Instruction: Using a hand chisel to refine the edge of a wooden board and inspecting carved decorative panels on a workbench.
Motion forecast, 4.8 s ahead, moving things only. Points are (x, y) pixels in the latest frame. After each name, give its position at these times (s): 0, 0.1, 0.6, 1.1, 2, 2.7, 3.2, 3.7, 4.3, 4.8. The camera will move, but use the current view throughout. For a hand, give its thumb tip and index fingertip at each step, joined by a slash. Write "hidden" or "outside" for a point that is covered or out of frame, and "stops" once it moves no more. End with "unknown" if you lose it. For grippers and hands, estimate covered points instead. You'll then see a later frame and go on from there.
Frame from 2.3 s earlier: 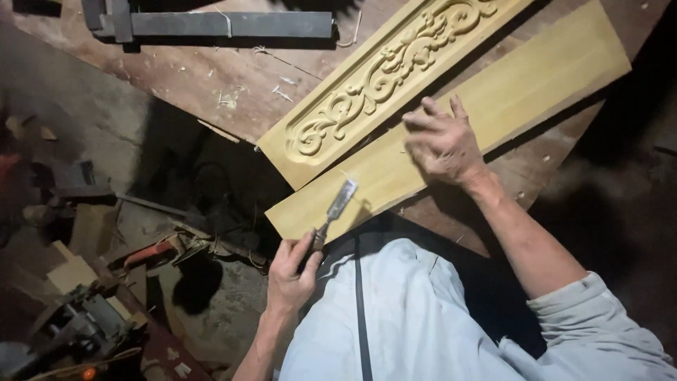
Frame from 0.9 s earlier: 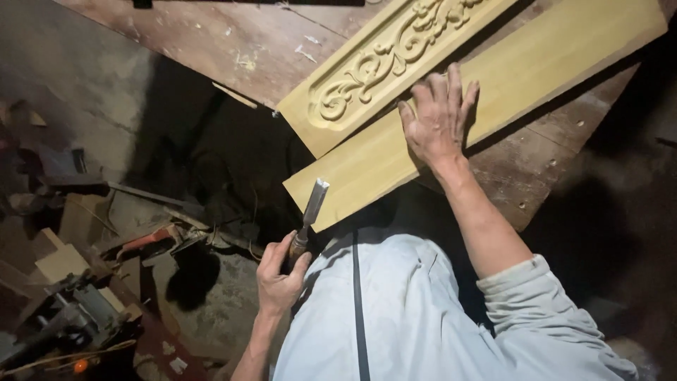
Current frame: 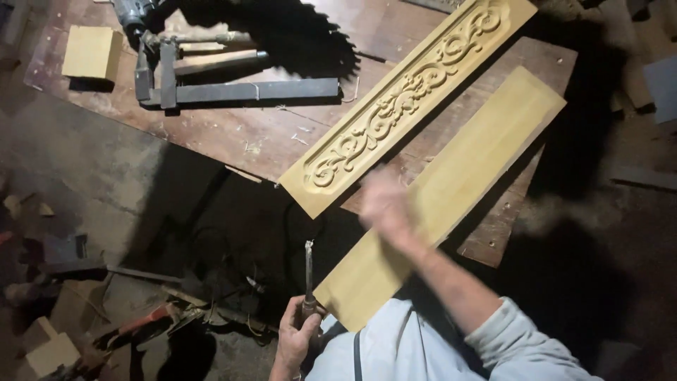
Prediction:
wood-handled chisel: (309, 300) (311, 299) (360, 270) (259, 137) (253, 132) (253, 132) (253, 132) (253, 132) (253, 132) (286, 152)
yellow wooden panel with plain back and carved face: (444, 196) (446, 197) (494, 168) (494, 174) (488, 180) (467, 190) (463, 189) (460, 188) (453, 185) (462, 186)
left hand: (317, 314)/(316, 302) (319, 316)/(316, 303) (358, 289)/(355, 277) (266, 149)/(264, 133) (358, 248)/(349, 246) (455, 168)/(449, 163) (452, 160)/(445, 157) (445, 159)/(439, 158) (370, 212)/(374, 216) (287, 163)/(288, 162)
right hand: (363, 207)/(367, 218) (391, 175)/(401, 147) (426, 197)/(458, 164) (428, 196)/(465, 164) (433, 226)/(486, 193) (419, 242)/(458, 205) (414, 240)/(449, 207) (406, 233)/(447, 198) (403, 225)/(443, 191) (418, 201)/(470, 186)

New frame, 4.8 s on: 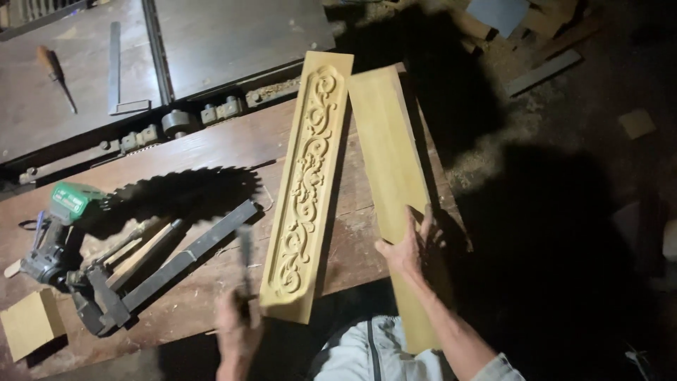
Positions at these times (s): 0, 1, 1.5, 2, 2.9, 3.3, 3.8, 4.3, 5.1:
wood-handled chisel: (245, 291) (380, 225) (418, 228) (403, 222) (403, 203) (404, 198) (404, 194) (405, 207) (408, 188)
yellow wooden panel with plain back and carved face: (400, 208) (374, 218) (374, 218) (372, 218) (376, 206) (378, 202) (381, 201) stops
left hand: (253, 297)/(253, 296) (384, 243)/(376, 216) (437, 267)/(415, 252) (413, 260)/(393, 244) (413, 235)/(396, 218) (415, 225)/(399, 210) (415, 226)/(399, 208) (417, 232)/(399, 215) (420, 214)/(403, 198)
right hand: (377, 245)/(404, 207) (394, 260)/(395, 263) (433, 172)/(447, 187) (403, 91)/(398, 73) (398, 94)/(389, 83) stops

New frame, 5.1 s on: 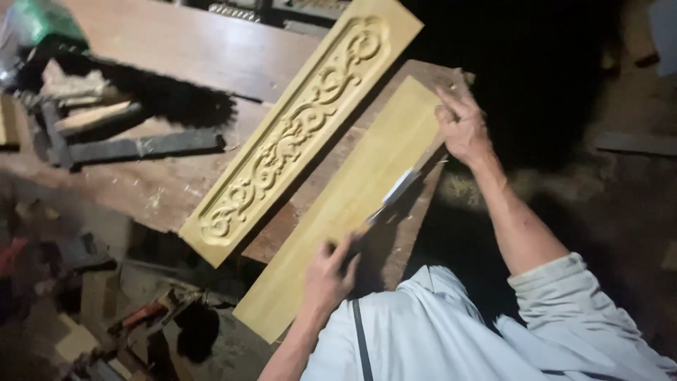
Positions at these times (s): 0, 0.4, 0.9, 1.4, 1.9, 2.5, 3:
wood-handled chisel: (363, 228) (274, 208) (201, 170) (201, 165) stops
yellow wooden panel with plain back and carved face: (344, 207) (349, 211) (349, 211) (373, 199) (396, 173) (392, 191) (390, 185)
left hand: (356, 259)/(352, 233) (273, 245)/(264, 223) (203, 196)/(184, 178) (254, 313)/(253, 308) (275, 320)/(259, 312) (284, 326)/(261, 310) (268, 308)/(269, 297)
right hand: (438, 108)/(437, 89) (414, 170)/(416, 139) (348, 181)/(352, 145) (363, 231)/(349, 215) (476, 39)/(483, 57) (523, 85)/(540, 63) (488, 106)/(508, 88)

